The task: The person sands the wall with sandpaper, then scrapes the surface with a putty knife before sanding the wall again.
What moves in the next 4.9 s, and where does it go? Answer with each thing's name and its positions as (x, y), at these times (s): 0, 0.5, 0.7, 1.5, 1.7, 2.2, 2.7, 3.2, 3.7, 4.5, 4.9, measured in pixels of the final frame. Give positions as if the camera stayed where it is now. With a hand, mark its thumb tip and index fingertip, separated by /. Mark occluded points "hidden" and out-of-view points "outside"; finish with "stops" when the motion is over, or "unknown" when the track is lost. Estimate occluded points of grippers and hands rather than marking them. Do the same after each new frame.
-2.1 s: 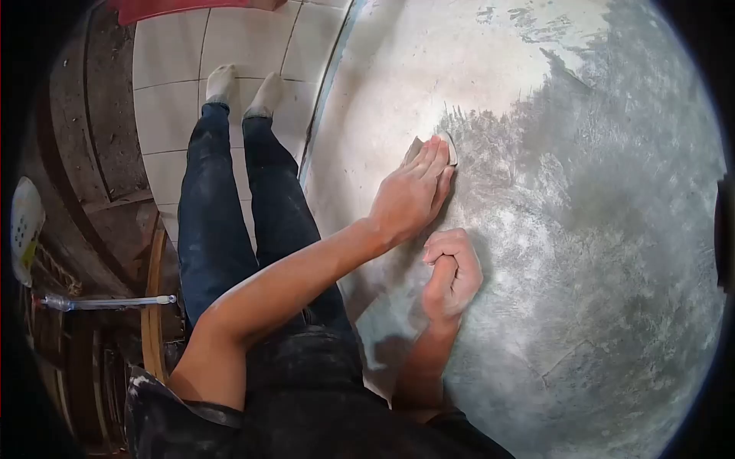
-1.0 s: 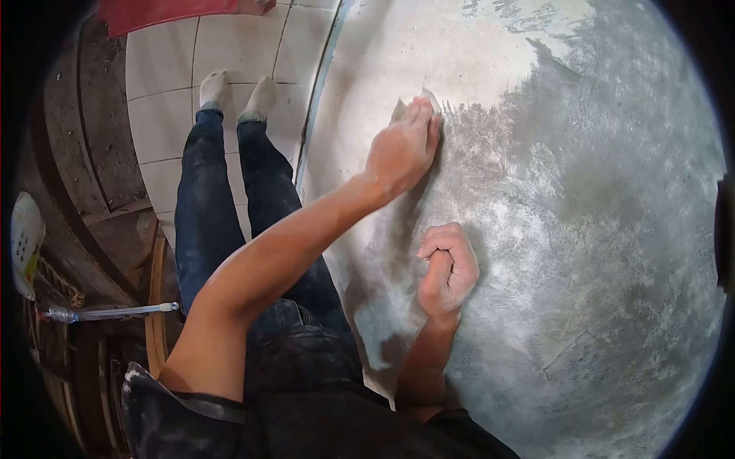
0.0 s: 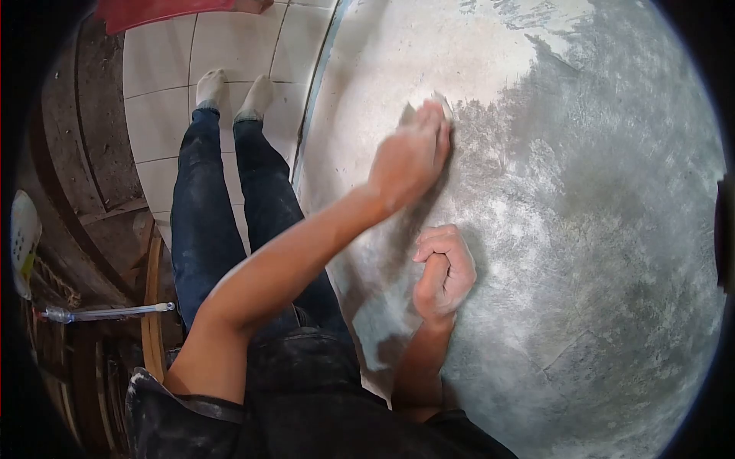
folded sandpaper: (427, 112) (421, 96) (423, 124) (395, 112) (361, 140) (302, 177) (264, 212) (247, 172) (459, 106) (512, 86) (523, 79)
left hand: (447, 124)/(440, 115) (440, 111)/(432, 89) (440, 143)/(435, 116) (407, 121)/(405, 108) (370, 137)/(368, 141) (274, 152)/(308, 149) (245, 198)/(269, 204) (257, 161)/(253, 153) (472, 112)/(467, 100) (528, 129)/(527, 78) (539, 114)/(521, 67)
right hand: (433, 249)/(421, 251) (434, 248)/(421, 252) (434, 245)/(420, 249) (427, 244)/(412, 248) (410, 238)/(397, 241) (314, 226)/(341, 189) (265, 235)/(284, 195) (349, 256)/(358, 230) (478, 353)/(474, 347) (636, 365)/(646, 345) (642, 371)/(651, 354)

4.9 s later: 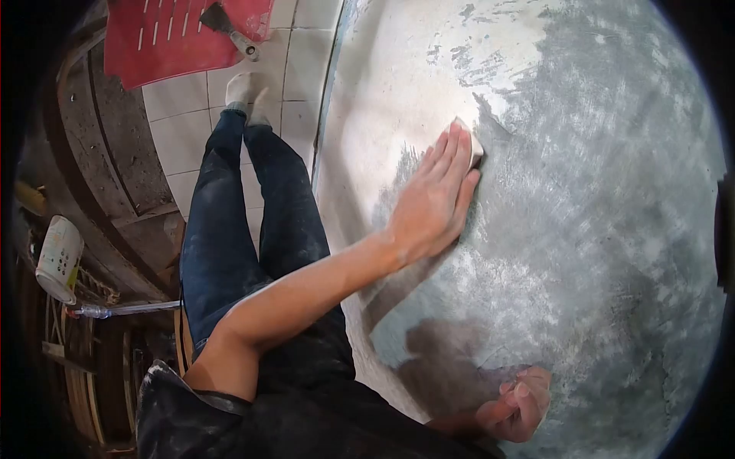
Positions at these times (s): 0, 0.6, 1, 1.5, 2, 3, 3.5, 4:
folded sandpaper: (462, 145) (454, 139) (454, 143) (461, 121) (463, 114) (460, 160) (468, 129) (468, 114)
left hand: (471, 177)/(462, 132) (459, 168)/(461, 126) (460, 175)/(465, 133) (470, 155)/(475, 112) (476, 150)/(474, 107) (467, 188)/(469, 146) (470, 164)/(474, 123) (474, 151)/(478, 113)
right hand: (520, 394)/(523, 385) (517, 394)/(519, 383) (515, 391)/(513, 383) (513, 389)/(510, 381) stops

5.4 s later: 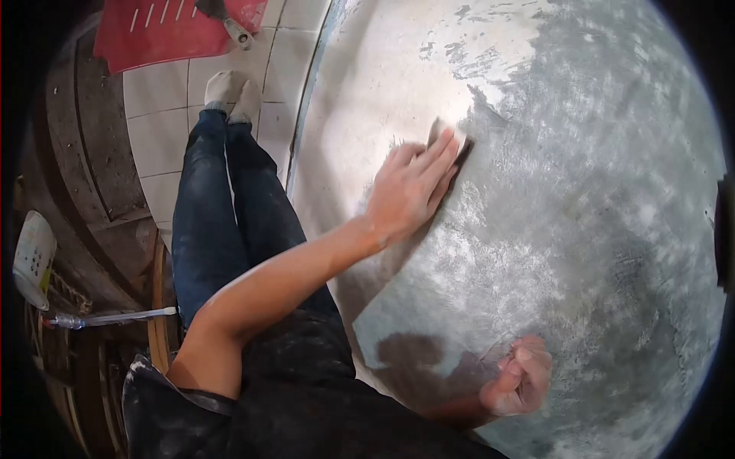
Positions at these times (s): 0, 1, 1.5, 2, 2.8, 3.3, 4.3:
folded sandpaper: (449, 139) (433, 157) (434, 144) (428, 128) (428, 136) (434, 119) (443, 127)
left hand: (450, 174)/(459, 139) (451, 192)/(437, 144) (475, 188)/(439, 127) (478, 170)/(430, 112) (450, 159)/(432, 120) (444, 147)/(442, 111) (453, 158)/(452, 120)
right hand: (519, 363)/(520, 353) (497, 335)/(497, 320) (495, 330)/(492, 317) (492, 328)/(492, 313) (487, 320)/(486, 305) (485, 315)/(480, 306) (481, 313)/(478, 300)

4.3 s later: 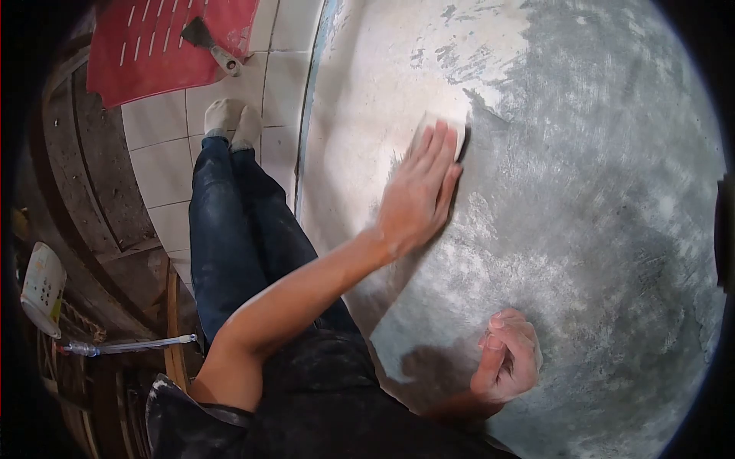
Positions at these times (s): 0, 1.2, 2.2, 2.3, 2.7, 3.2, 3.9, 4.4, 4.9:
folded sandpaper: (442, 137) (447, 122) (452, 127) (443, 100) (450, 101) (448, 109) (444, 130) (405, 141) (442, 164)
left hand: (456, 169)/(451, 128) (463, 149)/(455, 113) (464, 157)/(455, 120) (460, 121)/(446, 90) (464, 124)/(459, 92) (468, 138)/(459, 101) (456, 154)/(455, 117) (413, 166)/(418, 137) (447, 194)/(457, 157)
right hand: (497, 333)/(492, 321) (493, 330)/(487, 318) (487, 326)/(483, 314) (490, 329)/(485, 316) (487, 329)/(482, 317) (483, 322)/(481, 312) (472, 309)/(469, 297) (322, 228)/(317, 232) (268, 147)/(259, 149)

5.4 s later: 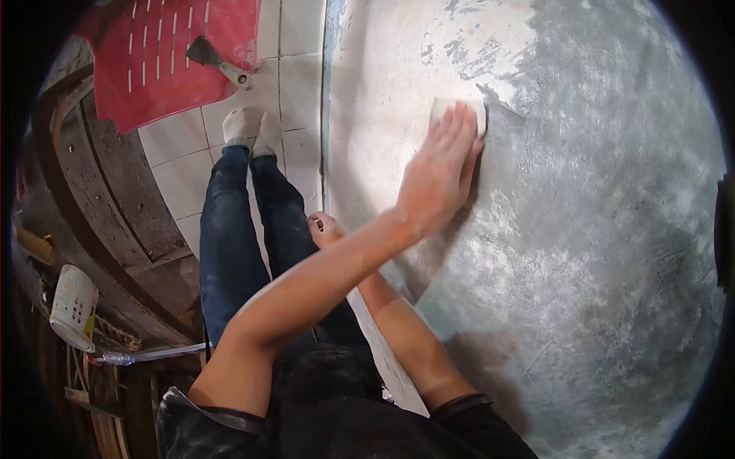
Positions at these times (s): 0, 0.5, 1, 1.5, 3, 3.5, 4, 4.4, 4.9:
folded sandpaper: (458, 119) (452, 112) (451, 134) (452, 153) (440, 145) (443, 180) (439, 166) (438, 149) (434, 141)
left hand: (477, 148)/(470, 112) (474, 138)/(463, 102) (468, 160)/(462, 125) (469, 185)/(465, 149) (456, 171)/(451, 136) (460, 201)/(456, 168) (453, 187)/(451, 154) (456, 169)/(450, 137) (457, 161)/(443, 134)
right hand: (308, 220)/(309, 219) (362, 238)/(361, 225) (418, 286)/(433, 253) (474, 313)/(478, 297) (468, 309)/(471, 290) (464, 309)/(468, 291) stops

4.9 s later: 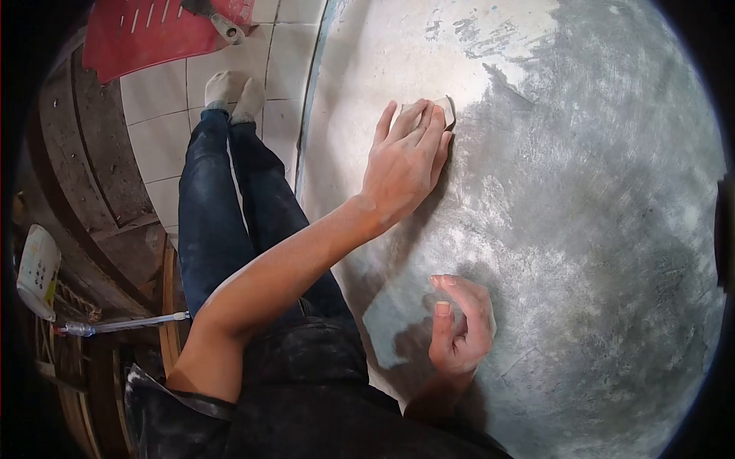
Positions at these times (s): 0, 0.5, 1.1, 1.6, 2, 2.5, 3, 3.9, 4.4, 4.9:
folded sandpaper: (427, 116) (430, 139) (445, 96) (439, 97) (438, 89) (445, 100) (467, 126) (396, 124) (135, 141) (104, 183)
left hand: (449, 140)/(438, 110) (451, 167)/(440, 135) (465, 122)/(460, 93) (458, 122)/(452, 88) (456, 115)/(451, 80) (466, 129)/(461, 96) (488, 144)/(481, 111) (395, 139)/(390, 141) (126, 138)/(140, 151) (95, 181)/(109, 200)
right hand: (441, 300)/(446, 278) (439, 298)/(442, 278) (440, 299)/(441, 277) (437, 295)/(440, 273) (434, 294)/(437, 272) (431, 296)/(436, 272) (433, 292)/(435, 269) (410, 282)/(401, 262) (220, 76)/(223, 78) (196, 34)/(215, 13)

